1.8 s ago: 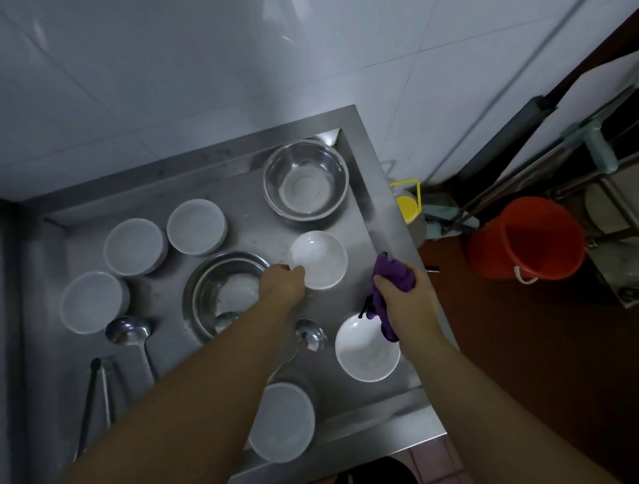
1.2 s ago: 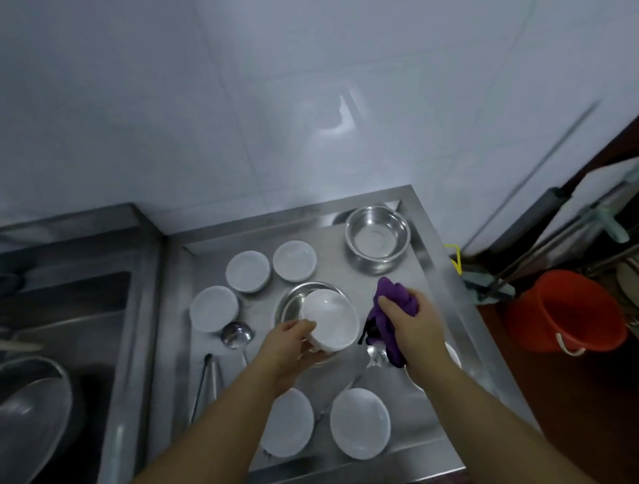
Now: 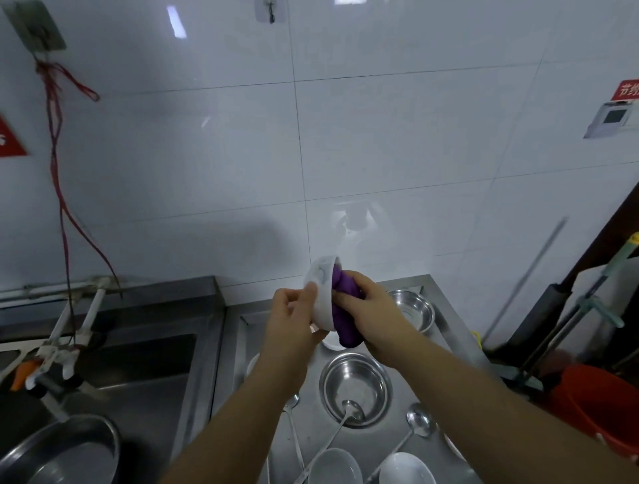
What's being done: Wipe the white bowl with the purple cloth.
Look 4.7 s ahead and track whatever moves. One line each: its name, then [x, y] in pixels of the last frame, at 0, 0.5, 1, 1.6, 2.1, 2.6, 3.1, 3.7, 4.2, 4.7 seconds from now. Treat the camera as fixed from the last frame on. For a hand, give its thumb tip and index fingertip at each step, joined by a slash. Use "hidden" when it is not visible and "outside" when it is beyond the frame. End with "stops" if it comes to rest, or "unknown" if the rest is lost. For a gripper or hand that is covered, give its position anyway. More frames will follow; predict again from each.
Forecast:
purple cloth: [345, 307] [349, 332] [331, 300] [326, 289] [351, 327] [364, 294] [371, 318] [378, 322] [356, 300] [359, 288]
white bowl: [323, 292] [322, 330] [312, 310] [309, 306] [313, 307] [322, 304] [339, 318] [334, 315] [333, 324] [347, 328]
left hand: [320, 287]/[312, 295] [334, 327]/[330, 298] [322, 315]/[311, 276] [319, 309]/[320, 281] [328, 327]/[308, 266] [342, 333]/[309, 263] [357, 346]/[333, 281] [297, 310]/[316, 304] [326, 308]/[337, 306] [335, 320]/[348, 306]
right hand: [328, 292]/[325, 281] [330, 318]/[321, 311] [324, 309]/[308, 288] [320, 289]/[308, 270] [325, 308]/[321, 310] [370, 282]/[350, 282] [351, 297]/[338, 296] [376, 293]/[359, 295] [352, 288]/[343, 277] [360, 272]/[351, 270]

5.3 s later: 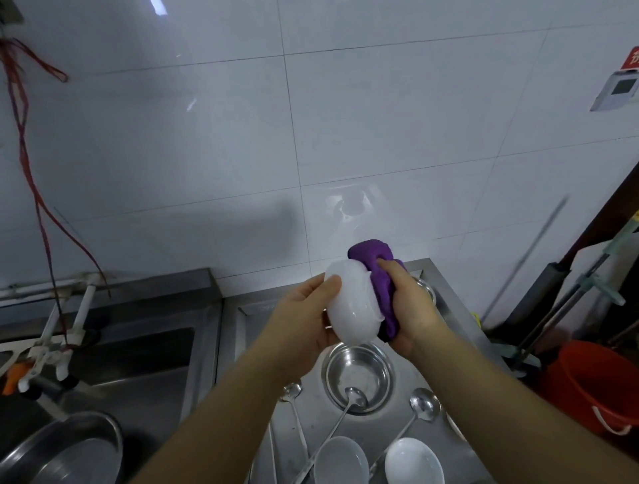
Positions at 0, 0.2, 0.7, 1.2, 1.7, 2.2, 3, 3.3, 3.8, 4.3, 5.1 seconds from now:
purple cloth: [377, 279] [382, 293] [378, 293] [371, 291] [367, 268] [406, 342] [539, 403] [540, 409] [532, 415] [530, 417] [537, 413]
white bowl: [353, 301] [358, 294] [353, 304] [342, 288] [357, 307] [372, 312] [458, 412] [451, 371] [448, 354] [453, 357] [453, 358]
left hand: [337, 277]/[351, 276] [351, 288]/[361, 272] [345, 294]/[354, 284] [350, 314]/[361, 306] [358, 321]/[369, 317] [387, 339]/[388, 344] [465, 439]/[464, 434] [453, 397]/[457, 393] [442, 379]/[446, 377] [454, 373]/[451, 368] [453, 387]/[447, 394]
right hand: [373, 261]/[361, 267] [376, 264]/[352, 275] [370, 273]/[356, 281] [369, 277]/[355, 275] [364, 260]/[354, 265] [405, 317]/[386, 322] [552, 382]/[534, 389] [550, 391]/[534, 392] [543, 398]/[525, 403] [541, 402]/[522, 404] [551, 396]/[535, 399]

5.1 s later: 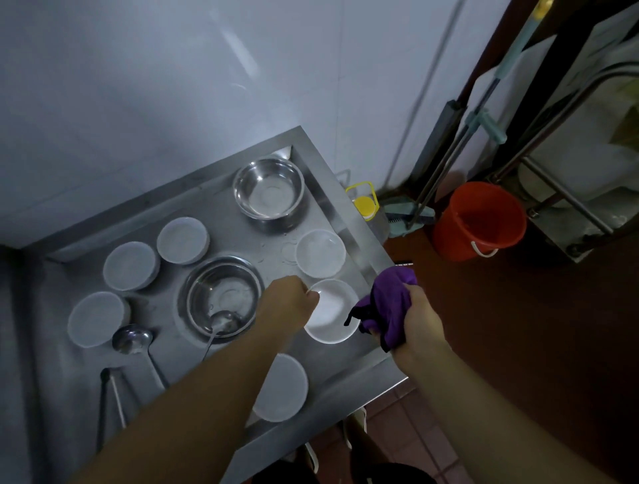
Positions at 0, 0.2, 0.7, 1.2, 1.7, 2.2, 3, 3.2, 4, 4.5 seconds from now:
purple cloth: [387, 304] [359, 294] [87, 323] outside outside outside outside outside outside [18, 422]
white bowl: [330, 310] [290, 305] [80, 341] outside outside outside outside outside outside outside
left hand: [309, 294]/[299, 306] [268, 291]/[259, 303] [82, 348]/[97, 338] outside outside outside outside outside outside outside
right hand: [402, 284]/[388, 288] [374, 272]/[352, 275] [77, 310]/[77, 288] outside outside outside outside outside outside outside

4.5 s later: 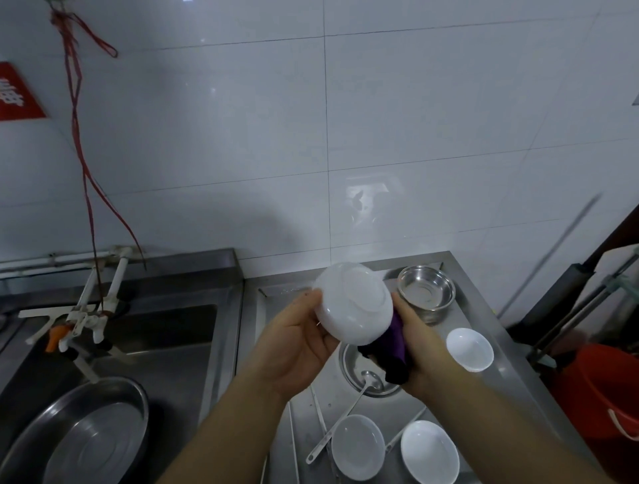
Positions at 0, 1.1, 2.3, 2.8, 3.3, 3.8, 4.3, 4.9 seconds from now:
purple cloth: [390, 346] [378, 273] [385, 319] [380, 281] [391, 279] [428, 332] [482, 341] [536, 357]
white bowl: [352, 302] [373, 312] [366, 283] [350, 285] [376, 312] [392, 324] [442, 331] [491, 349]
left hand: [319, 293]/[339, 286] [368, 316]/[376, 300] [368, 320]/[380, 305] [350, 286]/[370, 283] [368, 313]/[386, 306] [400, 357]/[401, 348] [413, 321]/[417, 320] [470, 342]/[472, 339]
right hand: [391, 285]/[365, 300] [385, 247]/[366, 259] [371, 268]/[355, 282] [377, 269]/[374, 259] [393, 261]/[382, 264] [427, 291]/[421, 299] [466, 326]/[460, 320] [517, 348]/[522, 341]

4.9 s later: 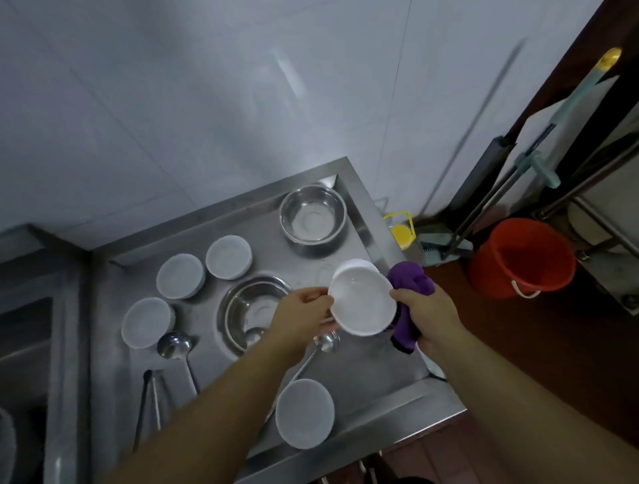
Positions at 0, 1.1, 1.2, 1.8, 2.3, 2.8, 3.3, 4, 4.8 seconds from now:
purple cloth: [409, 299] [392, 277] [394, 279] [387, 338] [353, 379] [347, 369] [264, 370] [203, 386] [78, 360]
white bowl: [361, 299] [358, 281] [358, 281] [349, 293] stops
white bowl: [305, 413] [305, 413] [305, 413] [305, 413] [310, 412] [295, 388] [201, 359] [141, 380] [29, 365]
left hand: [330, 303]/[336, 296] [330, 283]/[342, 277] [329, 284]/[341, 274] [308, 372]/[311, 362] [285, 393]/[293, 384] [268, 384]/[268, 381] [189, 381]/[196, 374] [155, 406]/[134, 382] outside/[86, 321]
right hand: [389, 294]/[398, 281] [382, 278]/[389, 264] [384, 279]/[391, 264] [377, 340]/[382, 331] [345, 384]/[348, 367] [335, 370]/[341, 355] [250, 375]/[258, 353] [179, 367]/[203, 355] [50, 362]/[50, 324]

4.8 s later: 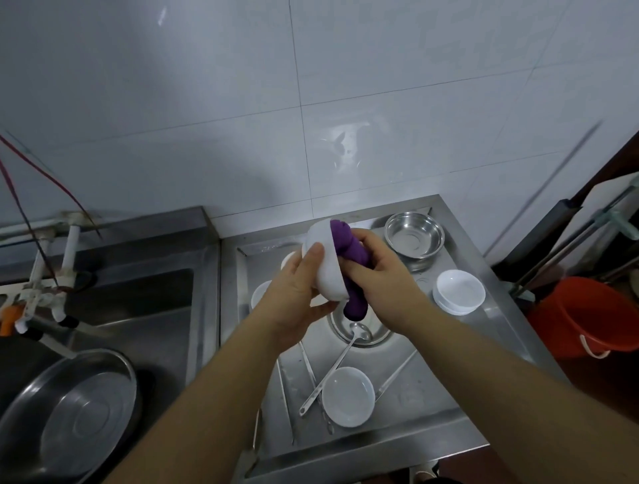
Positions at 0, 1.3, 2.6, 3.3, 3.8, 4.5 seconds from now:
purple cloth: [351, 264] [398, 223] [499, 208] [468, 189] [509, 167] [456, 209]
white bowl: [324, 260] [372, 205] [463, 209] [461, 205] [459, 227] [440, 213]
left hand: [327, 244]/[326, 251] [383, 205]/[356, 182] [478, 181]/[459, 201] [485, 181]/[428, 194] [451, 193]/[435, 203] [403, 186]/[426, 204]
right hand: [337, 261]/[335, 238] [372, 203]/[360, 183] [501, 181]/[480, 190] [473, 187]/[462, 202] [521, 169]/[500, 129] [458, 187]/[449, 184]

